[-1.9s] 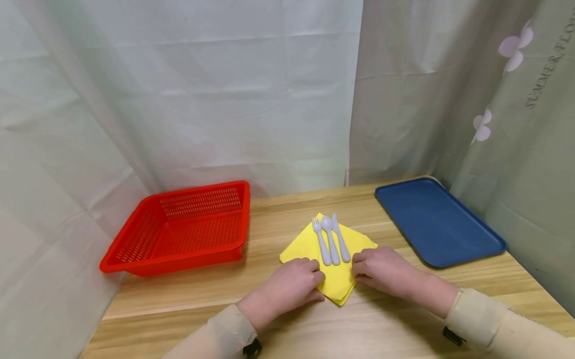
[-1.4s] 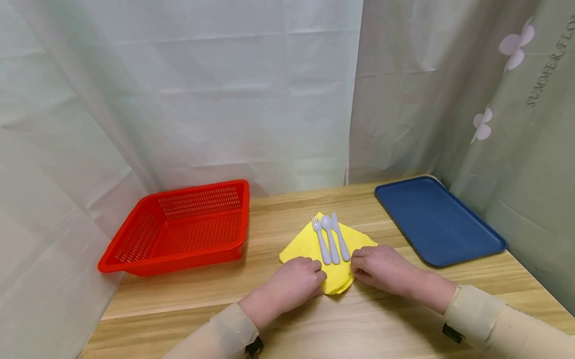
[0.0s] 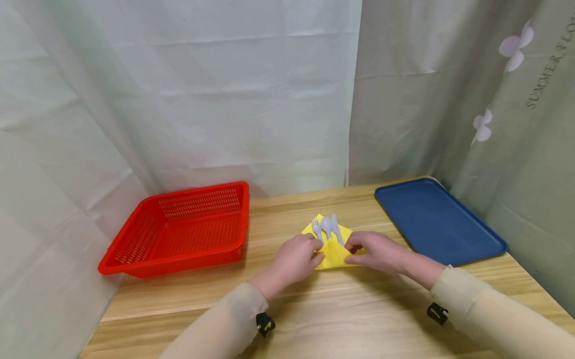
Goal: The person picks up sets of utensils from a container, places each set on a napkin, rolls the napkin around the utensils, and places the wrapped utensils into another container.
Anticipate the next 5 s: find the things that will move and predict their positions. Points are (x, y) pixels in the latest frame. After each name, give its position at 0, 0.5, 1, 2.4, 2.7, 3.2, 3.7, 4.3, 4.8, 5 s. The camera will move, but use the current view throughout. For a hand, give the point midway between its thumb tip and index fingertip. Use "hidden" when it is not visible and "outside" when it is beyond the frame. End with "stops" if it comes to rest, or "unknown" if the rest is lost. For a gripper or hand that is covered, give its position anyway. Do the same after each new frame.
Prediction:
left hand: (310, 258) (308, 251) (308, 249) (315, 275) (310, 280) (299, 284) (294, 283) (304, 264) (323, 265) (329, 267)
right hand: (337, 260) (336, 253) (337, 251) (337, 253) (339, 255) (343, 255) (348, 253) (354, 237) (358, 240) (358, 243)

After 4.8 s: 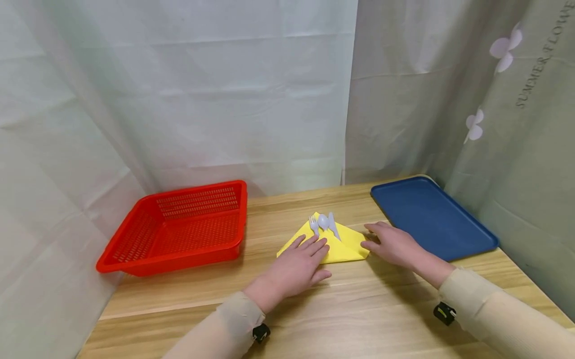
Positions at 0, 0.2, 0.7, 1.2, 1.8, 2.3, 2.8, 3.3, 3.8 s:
left hand: (320, 261) (326, 263) (329, 265) stops
right hand: (354, 237) (354, 240) (350, 248) (350, 249) (349, 249) (348, 247) (352, 250) (354, 259) (350, 255)

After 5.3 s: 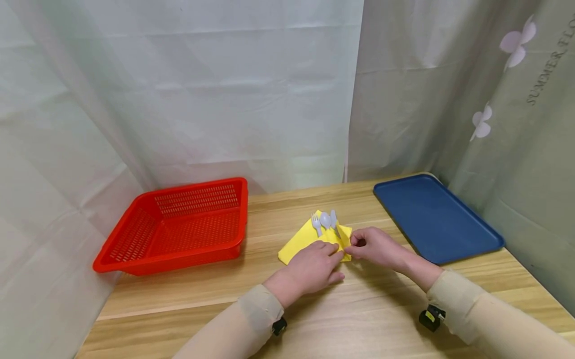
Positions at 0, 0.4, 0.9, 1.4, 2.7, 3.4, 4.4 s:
left hand: (334, 267) (334, 266) (333, 266) (321, 262) (319, 266) stops
right hand: (340, 253) (338, 253) (336, 255) (332, 259) (331, 254) stops

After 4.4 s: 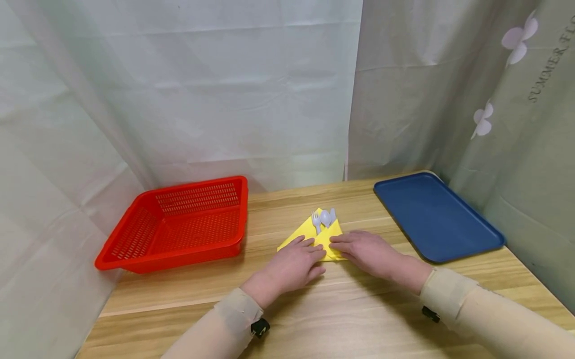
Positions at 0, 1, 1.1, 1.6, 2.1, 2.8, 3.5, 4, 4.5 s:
left hand: (316, 265) (305, 256) (301, 254) (283, 249) (282, 250) (283, 256) (288, 252) stops

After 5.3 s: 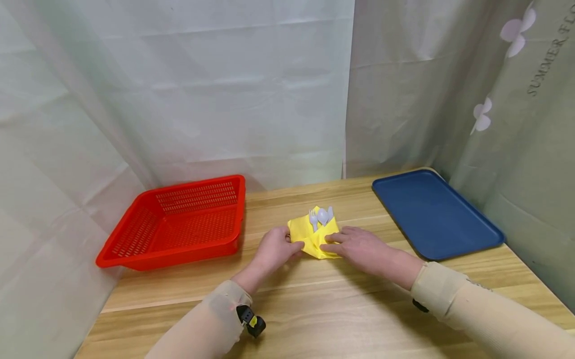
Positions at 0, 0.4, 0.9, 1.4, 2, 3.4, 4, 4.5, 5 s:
yellow napkin: (315, 235) (318, 234) (322, 235) (322, 232) stops
left hand: (292, 245) (297, 242) (305, 239) (309, 239) (311, 241) (322, 257) (321, 258) (319, 259) (318, 255)
right hand: (323, 251) (323, 251) (322, 251) (322, 252) (328, 253) (342, 247) (330, 245) (332, 244) (335, 245)

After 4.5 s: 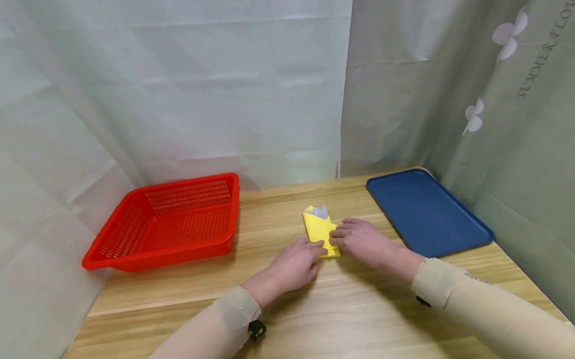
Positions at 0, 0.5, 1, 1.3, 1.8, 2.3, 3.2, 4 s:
left hand: (314, 259) (313, 254) (313, 258) (314, 257) (315, 259) (315, 260) (311, 262) (307, 247)
right hand: (327, 244) (330, 244) (331, 244) (335, 242) (333, 252) (337, 249) (333, 256) (334, 256)

